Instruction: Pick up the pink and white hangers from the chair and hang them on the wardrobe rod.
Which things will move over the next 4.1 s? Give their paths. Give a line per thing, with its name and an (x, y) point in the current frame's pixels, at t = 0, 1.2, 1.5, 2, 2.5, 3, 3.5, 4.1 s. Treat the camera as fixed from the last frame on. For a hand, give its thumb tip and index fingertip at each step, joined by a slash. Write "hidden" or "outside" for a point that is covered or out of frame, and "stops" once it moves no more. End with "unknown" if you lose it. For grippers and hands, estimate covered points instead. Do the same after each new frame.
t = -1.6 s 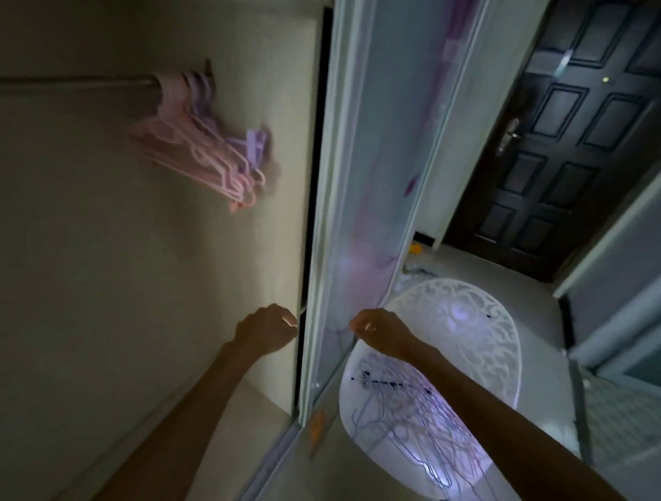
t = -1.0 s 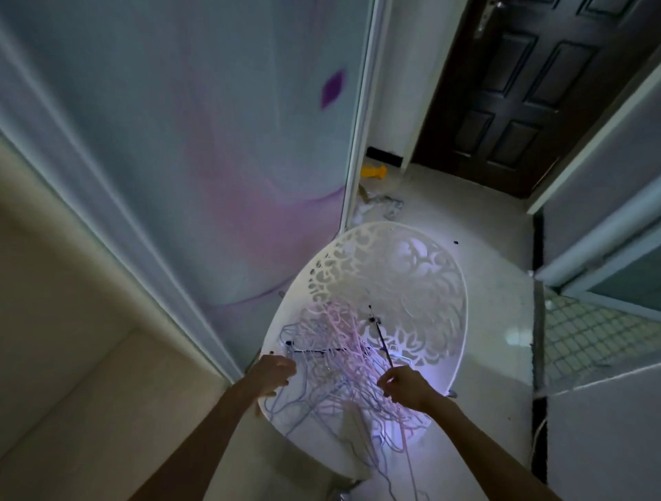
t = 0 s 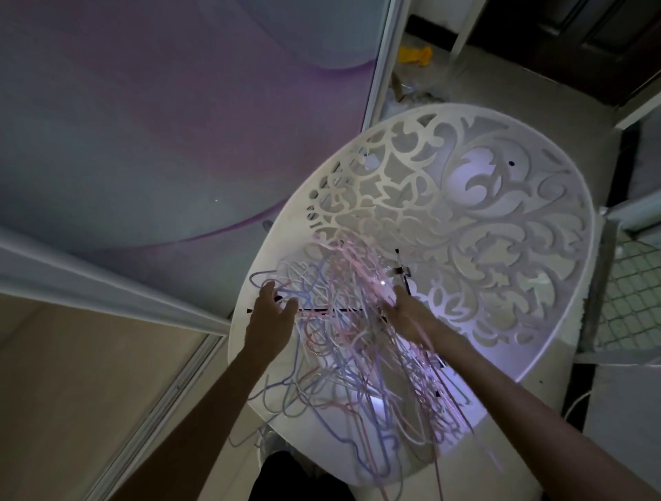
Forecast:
pink plastic hanger: hidden (296, 315) (287, 333) (266, 327) (215, 368) outside hidden hidden
thin pink wire hanger: hidden hidden (410, 380) (438, 377) (545, 458) hidden hidden hidden
left hand: (303, 297)/(279, 282) (281, 276)/(287, 290) (256, 282)/(269, 300) (236, 282)/(248, 299) (158, 324)/(181, 335) unknown
right hand: (383, 300)/(390, 299) (404, 334)/(414, 309) (391, 345)/(396, 353) (429, 343)/(421, 355) (514, 365)/(455, 318) unknown

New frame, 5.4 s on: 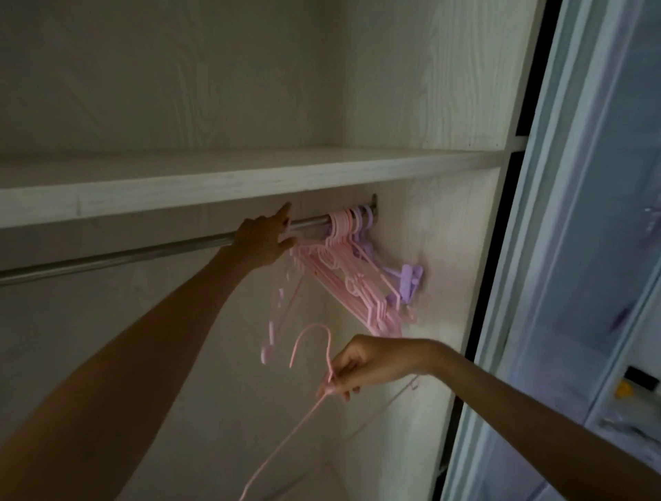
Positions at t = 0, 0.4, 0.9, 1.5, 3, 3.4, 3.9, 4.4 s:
pink plastic hanger: (284, 294) (324, 276) (337, 270) (343, 281) stops
thin pink wire hanger: (315, 434) (336, 382) (348, 371) (317, 304) (336, 297) (336, 297) hidden hidden
left hand: (296, 237)/(290, 203) (321, 232)/(310, 208) (326, 230)/(309, 195) (208, 265)/(222, 218) (227, 289)/(220, 233) (392, 470)/(396, 452) outside outside
right hand: (326, 383)/(316, 384) (334, 340)/(334, 350) (351, 324)/(350, 330) (292, 247)/(302, 254) (364, 282)/(359, 265) outside outside outside

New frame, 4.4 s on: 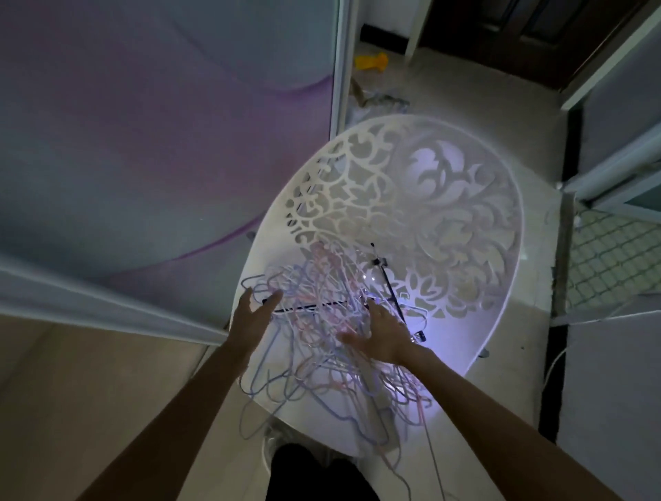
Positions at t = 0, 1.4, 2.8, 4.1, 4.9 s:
left hand: (280, 289)/(256, 289) (163, 285)/(195, 282) unknown
right hand: (337, 336)/(368, 295) (425, 289)/(404, 288) unknown

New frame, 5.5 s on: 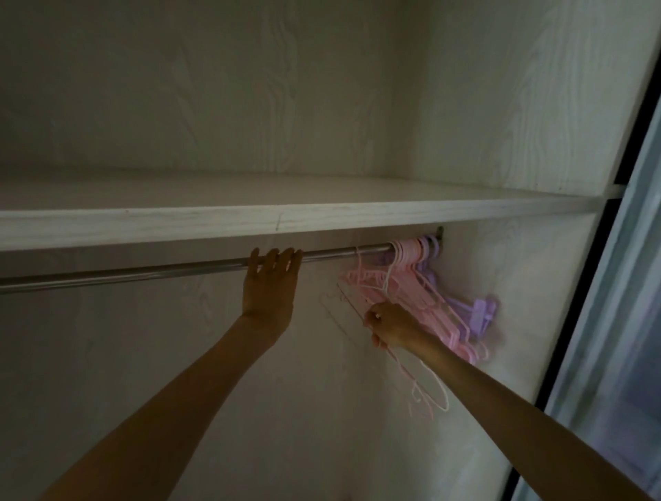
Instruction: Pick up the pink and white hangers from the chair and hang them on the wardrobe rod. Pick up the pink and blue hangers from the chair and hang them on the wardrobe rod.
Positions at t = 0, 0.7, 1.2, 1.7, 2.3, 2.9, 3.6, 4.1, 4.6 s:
thin pink wire hanger: (374, 336) (379, 327) (389, 330) (389, 330) hidden hidden hidden hidden hidden
left hand: (285, 287)/(298, 241) (302, 301)/(299, 244) (303, 308)/(298, 246) (476, 460)/(478, 438) outside outside outside outside outside
right hand: (369, 318)/(367, 329) (371, 269)/(372, 239) (396, 276)/(397, 242) (582, 490)/(582, 494) outside outside outside outside outside

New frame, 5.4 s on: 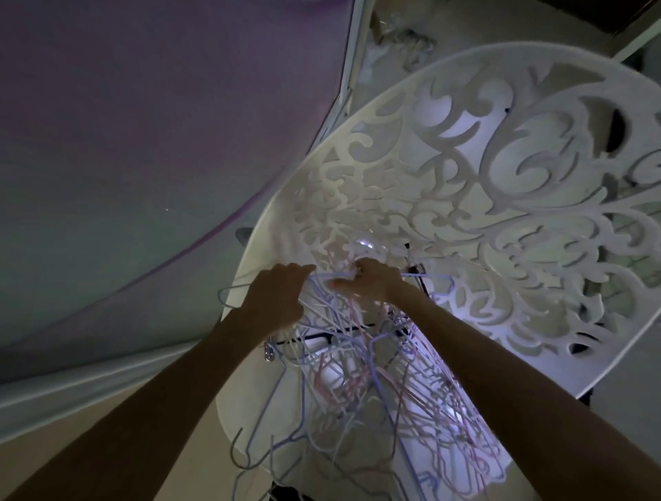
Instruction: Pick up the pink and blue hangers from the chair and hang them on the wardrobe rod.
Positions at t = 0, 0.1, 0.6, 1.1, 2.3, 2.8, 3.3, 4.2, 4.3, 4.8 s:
blue wire hanger: (346, 310) (345, 304) (343, 310) (343, 317) (340, 336) (346, 337) (350, 333) (343, 349) (345, 349) (338, 358)
left hand: (300, 297)/(315, 258) (301, 287)/(316, 260) (313, 271)/(319, 271) (350, 264)/(331, 262) (334, 263)/(329, 271) (346, 262)/(338, 270) (360, 266)/(340, 280) (349, 295)/(325, 300) (349, 293)/(331, 283) (359, 254)/(327, 274)
right hand: (322, 286)/(349, 277) (327, 287)/(353, 277) (338, 284)/(358, 265) (367, 262)/(366, 278) (363, 268)/(358, 276) (365, 266)/(367, 266) (369, 271)/(367, 279) (353, 312)/(387, 282) (351, 305)/(380, 278) (359, 286)/(363, 264)

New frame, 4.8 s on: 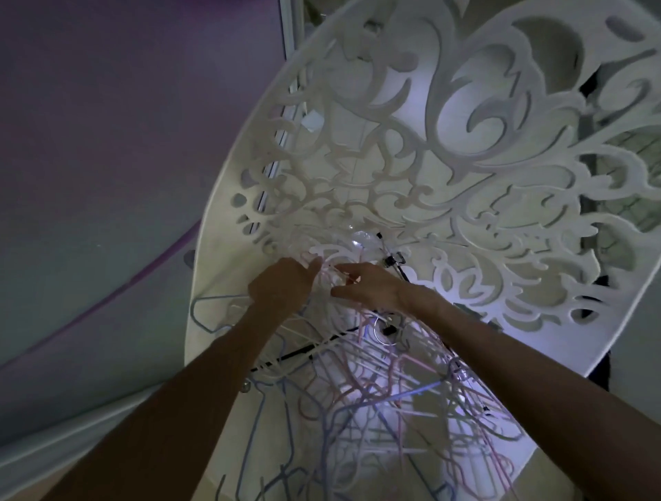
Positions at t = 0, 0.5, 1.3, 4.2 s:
blue wire hanger: (320, 372) (330, 358) (374, 441) hidden
thin pink wire hanger: (408, 346) (427, 337) (466, 386) (416, 360)
left hand: (322, 253)/(296, 281) (331, 256)/(311, 273) (335, 347)/(298, 416) unknown
right hand: (328, 289)/(333, 264) (339, 275)/(345, 291) (380, 348)/(347, 284) (529, 337)/(497, 315)

